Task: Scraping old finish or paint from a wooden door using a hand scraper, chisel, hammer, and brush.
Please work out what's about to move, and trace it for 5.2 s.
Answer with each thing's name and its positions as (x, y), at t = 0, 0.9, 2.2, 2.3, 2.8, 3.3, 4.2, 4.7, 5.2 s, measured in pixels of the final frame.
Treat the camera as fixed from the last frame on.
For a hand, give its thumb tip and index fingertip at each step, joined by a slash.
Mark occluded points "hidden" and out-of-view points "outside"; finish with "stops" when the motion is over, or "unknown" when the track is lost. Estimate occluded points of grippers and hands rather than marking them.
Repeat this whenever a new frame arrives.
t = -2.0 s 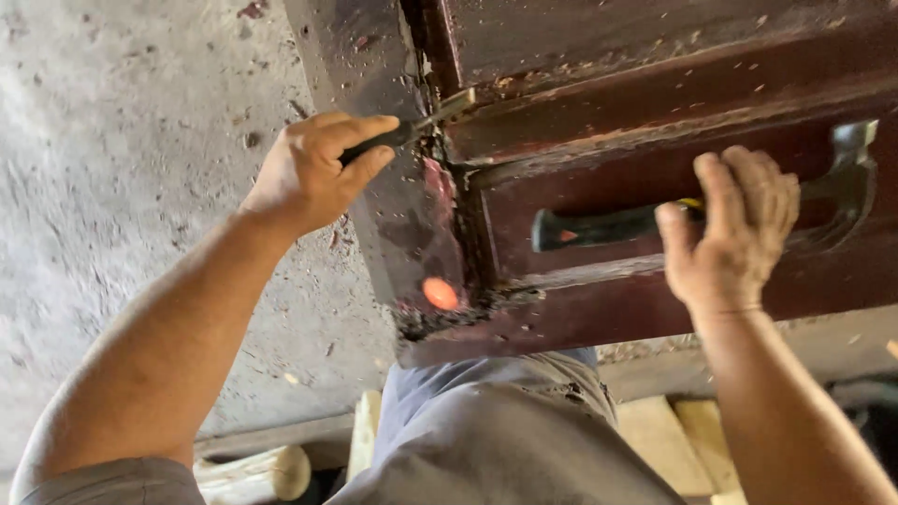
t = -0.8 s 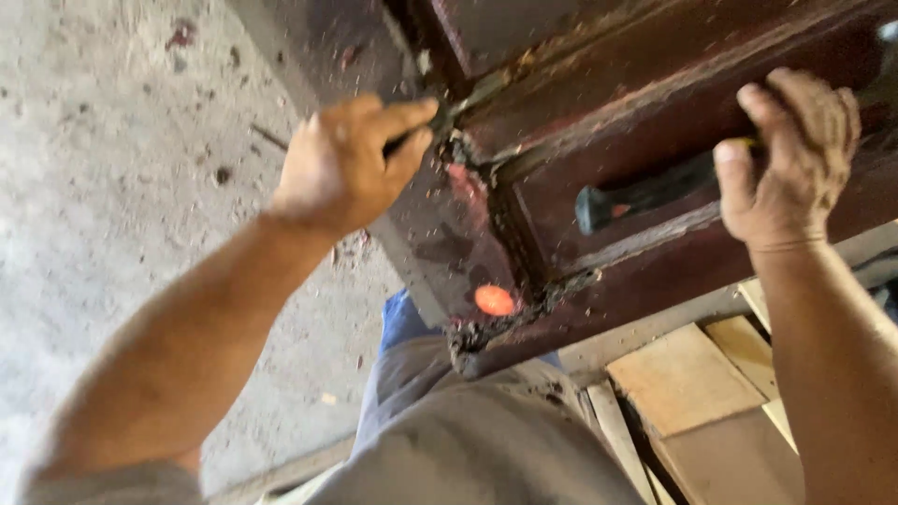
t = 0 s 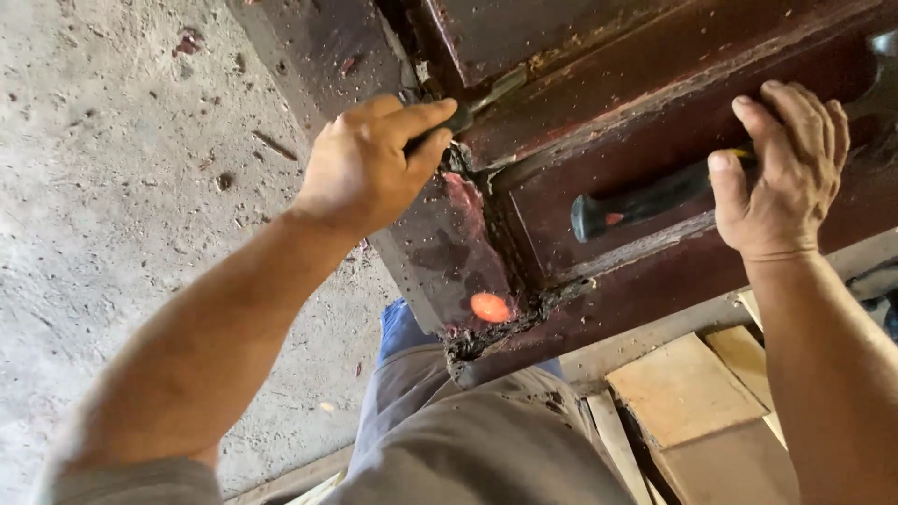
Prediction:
chisel with dark rubber handle: (459, 115) (424, 137) (430, 135) (455, 119) (461, 116) (516, 94) (533, 81) (580, 57) (462, 110)
left hand: (442, 135)/(442, 102) (410, 157)/(408, 121) (416, 158)/(413, 125) (434, 144)/(432, 114) (445, 141)/(440, 110) (503, 116)/(498, 77) (516, 99)/(512, 64) (565, 84)/(552, 44) (432, 153)/(452, 111)

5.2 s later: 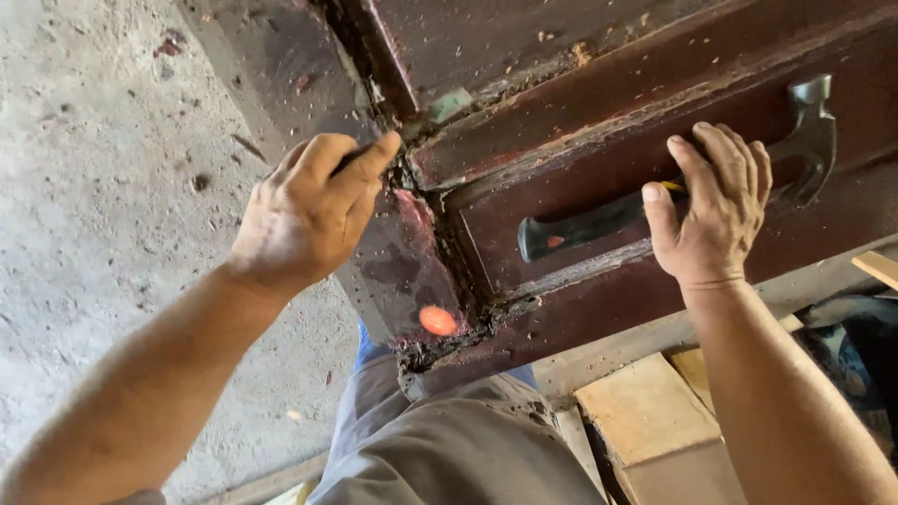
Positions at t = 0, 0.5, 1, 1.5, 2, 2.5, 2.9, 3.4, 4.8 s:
chisel with dark rubber handle: (403, 135) (443, 125) (482, 105) (527, 94) (617, 48) (725, 6) outside (442, 161) (755, 274)
left hand: (375, 174)/(391, 135) (427, 147)/(442, 116) (475, 137)/(487, 105) (516, 121)/(537, 89) (602, 86)/(618, 47) (704, 42)/outside (761, 7)/outside (429, 192)/(437, 153) (708, 347)/(735, 302)
right hand: (654, 186)/(671, 143) (653, 187)/(671, 145) (657, 185)/(675, 144) (663, 183)/(684, 143) (665, 180)/(690, 143) (667, 185)/(701, 146) (665, 186)/(698, 147) (657, 191)/(690, 151) (712, 319)/(666, 302)

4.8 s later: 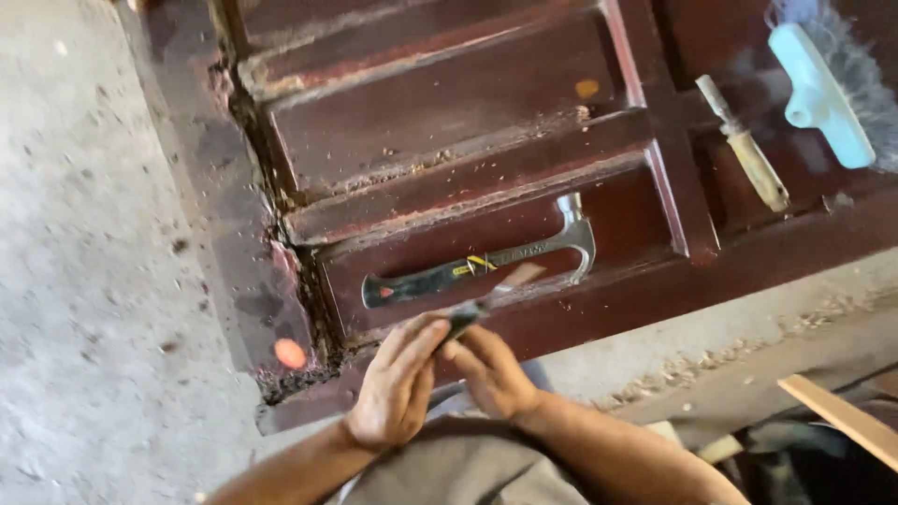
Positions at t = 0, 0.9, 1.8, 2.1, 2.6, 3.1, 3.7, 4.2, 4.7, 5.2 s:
chisel with dark rubber handle: (474, 309) (664, 99) (468, 140) (425, 153) (373, 171) (391, 165) (432, 158) (399, 164) stops
left hand: (428, 357)/(439, 320) (420, 268)/(388, 242) (423, 268)/(390, 241) (414, 273)/(377, 248) (377, 281)/(351, 259) (362, 285)/(340, 264) (364, 282)/(343, 262) (357, 280)/(341, 260) (348, 282)/(335, 261) (344, 282)/(334, 260)
right hand: (448, 343)/(431, 332) (688, 108)/(674, 88) (491, 140)/(474, 131) (455, 152)/(441, 142) (393, 172)/(382, 156) (407, 169)/(398, 152) (455, 161)/(438, 150) (419, 168)/(400, 157) stops

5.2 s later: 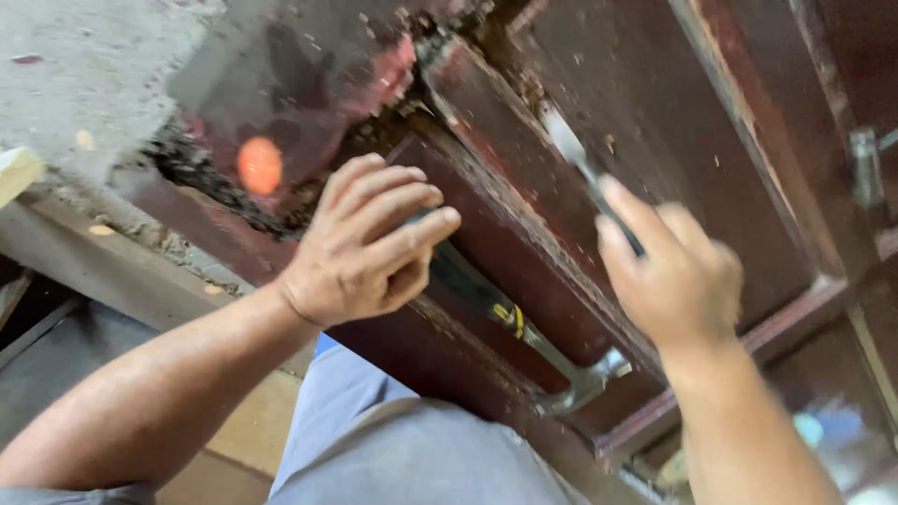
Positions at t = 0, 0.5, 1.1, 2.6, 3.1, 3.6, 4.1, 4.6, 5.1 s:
chisel with dark rubber handle: (598, 189) (643, 227) (571, 143) (638, 193) (728, 271) (728, 272) (755, 251) (772, 252) (692, 275)
left hand: (429, 244)/(455, 216) (420, 233)/(451, 208) (423, 229)/(460, 211) (459, 220)/(477, 191) (611, 181)/(616, 153) (650, 222)/(659, 206) (589, 194)/(597, 131) (607, 183)/(600, 143) (590, 146)/(584, 116)
right hand: (604, 217)/(607, 192) (651, 247)/(655, 226) (586, 174)/(586, 143) (646, 220)/(673, 199) (714, 293)/(685, 304) (715, 288)/(693, 296) (742, 275)/(763, 269) (754, 276)/(780, 271) (693, 295)/(722, 283)

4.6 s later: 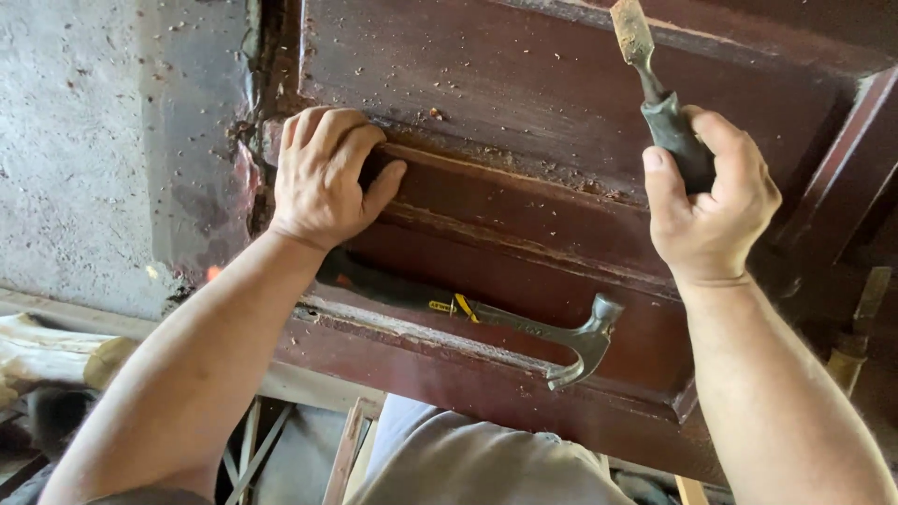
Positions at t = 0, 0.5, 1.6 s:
chisel with dark rubber handle: (661, 109) (591, 184) (455, 172)
left hand: (401, 160)/(377, 132) (337, 149)/(324, 129) (296, 144)/(274, 109)
right hand: (657, 148)/(689, 124) (611, 203)/(624, 175) (486, 195)/(477, 170)

